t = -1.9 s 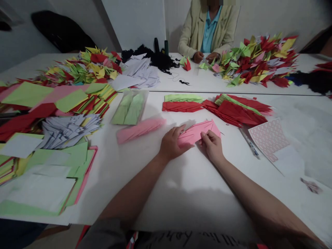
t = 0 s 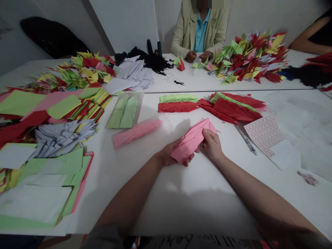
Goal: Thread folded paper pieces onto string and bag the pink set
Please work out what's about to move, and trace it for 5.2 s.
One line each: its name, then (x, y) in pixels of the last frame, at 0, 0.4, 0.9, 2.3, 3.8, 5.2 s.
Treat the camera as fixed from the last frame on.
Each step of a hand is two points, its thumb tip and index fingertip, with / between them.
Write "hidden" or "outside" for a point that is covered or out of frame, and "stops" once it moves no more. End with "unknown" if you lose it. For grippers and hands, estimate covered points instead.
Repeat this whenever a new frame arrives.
stack of folded pink paper pieces: (190, 142) (191, 150) (193, 149) (197, 141) (197, 135) (192, 137)
left hand: (183, 136)/(196, 152) (187, 139)/(198, 162) (187, 139)/(199, 161) (178, 131)/(197, 142) (186, 137)/(189, 137) (186, 143)/(182, 146)
right hand: (203, 130)/(202, 141) (212, 128)/(199, 132) (219, 123)/(206, 132) (206, 127)/(206, 128) (198, 143)/(200, 121) (191, 140)/(190, 138)

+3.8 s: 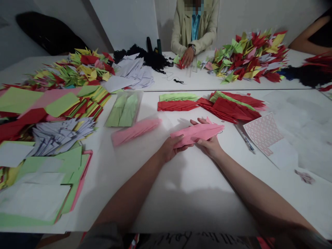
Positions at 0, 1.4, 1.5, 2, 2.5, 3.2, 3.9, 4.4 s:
stack of folded pink paper pieces: (196, 133) (191, 136) (190, 139) (180, 148) (177, 154) (178, 162) (176, 150) (174, 136)
thin black string: hidden (218, 131) (218, 131) (206, 132) (193, 133) (198, 132) (200, 127) (192, 128)
left hand: (185, 136)/(189, 136) (185, 141)/(181, 145) (187, 145)/(178, 150) (185, 147)/(186, 143) (182, 141)/(191, 142) (188, 153)/(192, 159) (182, 142)/(184, 145) (177, 129)/(178, 132)
right hand: (197, 141)/(199, 120) (190, 139)/(190, 137) (190, 139)/(189, 140) (203, 129)/(206, 132) (196, 132)/(194, 134) (200, 130)/(198, 132) (206, 126)/(205, 128) (202, 129)/(201, 132)

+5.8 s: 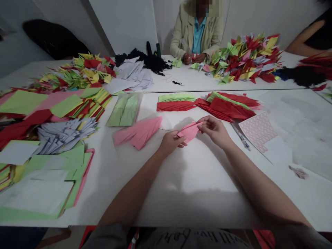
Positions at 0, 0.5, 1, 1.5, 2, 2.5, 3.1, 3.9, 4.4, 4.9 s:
pink origami crane: (188, 132) (181, 131) (184, 133) (184, 131) (183, 131) (180, 130) (180, 135) (182, 135) stops
thin black string: hidden hidden (200, 126) (206, 123) (205, 122) (203, 122) hidden hidden hidden hidden
left hand: (188, 137)/(186, 138) (183, 136)/(180, 135) (182, 137)/(179, 138) (182, 136)/(179, 136) (181, 136)/(179, 135) (180, 135)/(175, 135) (180, 138)/(180, 134) (182, 138)/(180, 139) (181, 137)/(183, 137) (182, 135)/(177, 143)
right hand: (199, 126)/(199, 123) (192, 135)/(191, 134) (208, 126)/(209, 126) (232, 114)/(235, 115) (235, 113)/(238, 113) (238, 113)/(239, 114) (197, 137)/(193, 133) (185, 139)/(185, 140) (186, 137)/(187, 137) (188, 134)/(188, 133)

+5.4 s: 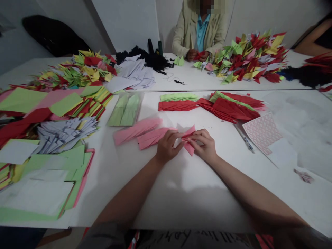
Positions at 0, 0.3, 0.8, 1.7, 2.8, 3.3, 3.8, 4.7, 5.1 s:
left hand: (185, 142)/(184, 135) (183, 143)/(186, 140) (183, 141)/(187, 140) (183, 140)/(187, 140) (184, 136)/(181, 136) (184, 136)/(182, 136) (183, 137)/(182, 137) (188, 143)/(188, 135) (183, 139)/(176, 143)
right hand: (190, 140)/(188, 139) (190, 143)/(188, 141) (191, 141)/(190, 141) (190, 142)/(189, 141) outside unknown

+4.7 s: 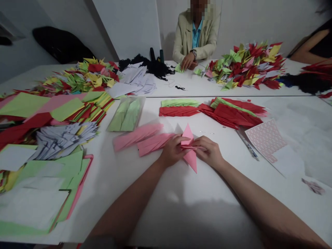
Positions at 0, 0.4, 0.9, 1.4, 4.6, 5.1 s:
left hand: (190, 150)/(190, 141) (185, 145)/(178, 150) (186, 145)/(178, 150) (184, 142)/(177, 148) (180, 138)/(178, 150) (178, 138)/(180, 149)

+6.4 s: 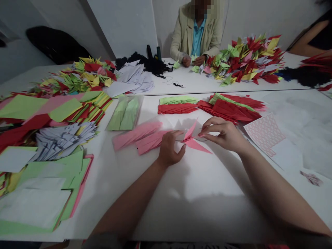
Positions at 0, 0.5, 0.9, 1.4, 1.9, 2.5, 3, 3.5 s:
pink origami crane: (191, 140) (191, 138) (193, 138) (192, 139) (191, 145) (194, 138) (194, 141) (192, 132)
thin black string: (198, 137) hidden hidden hidden hidden (209, 138) hidden hidden
left hand: (184, 144)/(185, 135) (184, 141)/(184, 141) (185, 142)/(185, 142) (187, 144)/(186, 144) (187, 147)/(187, 148) (186, 145)/(186, 146) (185, 143)/(185, 143) (184, 141)/(184, 144)
right hand: (202, 137)/(200, 137) (204, 136)/(201, 136) (199, 139)/(196, 139) (196, 141)/(194, 141) (191, 146)/(190, 146) (204, 139)/(199, 134) (199, 144)/(195, 142) (197, 137)/(197, 134)

